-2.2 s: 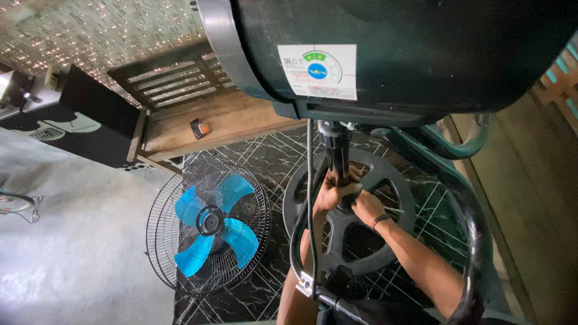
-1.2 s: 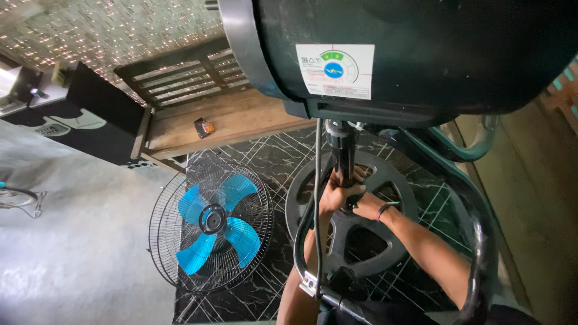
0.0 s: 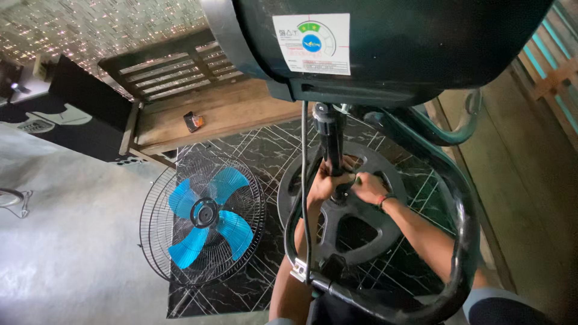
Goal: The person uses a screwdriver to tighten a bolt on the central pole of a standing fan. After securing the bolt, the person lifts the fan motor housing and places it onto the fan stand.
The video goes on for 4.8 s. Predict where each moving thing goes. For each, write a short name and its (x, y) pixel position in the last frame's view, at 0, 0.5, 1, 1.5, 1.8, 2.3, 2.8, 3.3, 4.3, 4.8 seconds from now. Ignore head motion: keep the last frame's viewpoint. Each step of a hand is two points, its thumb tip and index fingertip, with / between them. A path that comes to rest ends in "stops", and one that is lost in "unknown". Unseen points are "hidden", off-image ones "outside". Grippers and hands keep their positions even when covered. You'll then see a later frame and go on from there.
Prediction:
right hand: (354, 183)/(354, 181) (355, 168)/(356, 171) (356, 175)/(354, 170) (357, 177)/(355, 170) (358, 176)/(355, 171) (356, 175)/(355, 173) (353, 178)/(355, 178) (353, 183)/(347, 161) (354, 178)/(348, 165) (355, 180)/(350, 168)

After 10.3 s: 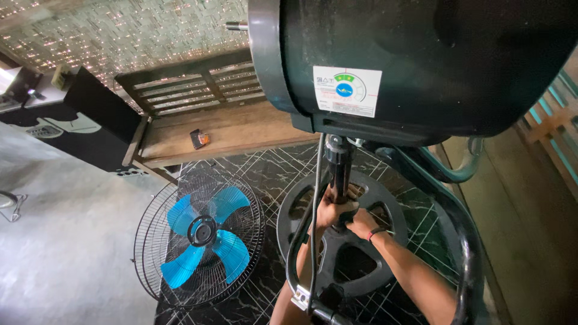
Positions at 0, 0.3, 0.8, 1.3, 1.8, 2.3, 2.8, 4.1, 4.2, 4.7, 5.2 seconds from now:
black standing fan with motor housing and round base: (339, 153) (338, 155) (345, 152) (369, 151) (362, 159) (322, 156) (321, 158) (350, 163) (348, 155) (331, 155) (332, 155)
left hand: (355, 208)/(352, 197) (355, 208)/(352, 195) (357, 206)/(355, 194) (363, 202)/(357, 188) (362, 201)/(351, 194) (350, 202)/(346, 192) (353, 204)/(348, 194) (357, 194)/(349, 185) (359, 193)/(350, 185) (357, 195)/(349, 190) (357, 196)/(349, 190)
right hand: (344, 221)/(346, 218) (341, 221)/(344, 215) (342, 220)/(342, 217) (335, 236)/(339, 214) (333, 240)/(338, 215) (342, 231)/(354, 208) (352, 219)/(361, 215) (346, 217)/(357, 221) (346, 219)/(356, 225) (350, 214)/(368, 221) (354, 217)/(371, 230)

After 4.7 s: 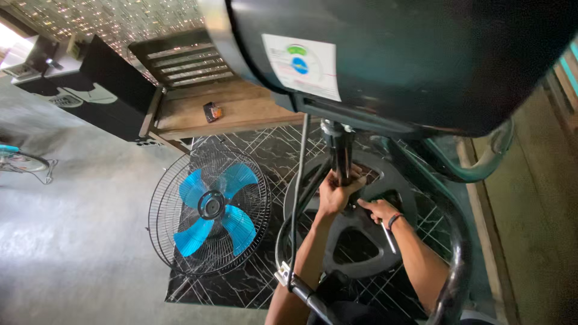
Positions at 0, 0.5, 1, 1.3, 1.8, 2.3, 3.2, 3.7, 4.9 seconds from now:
green-handled screwdriver: (385, 230) (391, 235) (371, 209) (371, 188) (369, 187) (376, 194) (388, 204) (388, 195) (370, 185)
right hand: (358, 199)/(376, 207) (362, 203)/(379, 216) (371, 183)/(373, 194) (368, 181)/(369, 185) (365, 189)/(366, 184) (357, 197)/(363, 194) (355, 207)/(361, 208) (356, 206)/(354, 205) (368, 191)/(364, 184)

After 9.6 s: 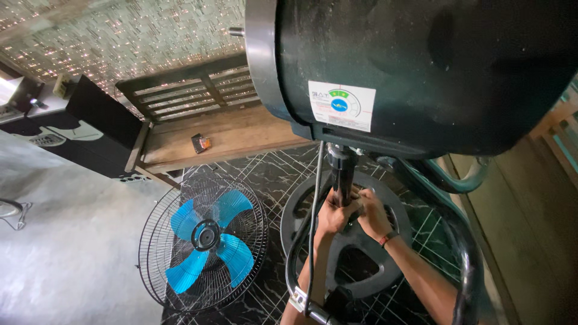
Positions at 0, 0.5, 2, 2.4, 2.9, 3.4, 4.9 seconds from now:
green-handled screwdriver: hidden hidden (360, 206) (360, 201) (384, 233) stops
right hand: (354, 206)/(349, 194) (358, 206)/(353, 196) (356, 206)/(353, 196) (360, 202)/(356, 193) (349, 223)/(350, 220) (350, 225)/(351, 225) (347, 224)/(349, 218)

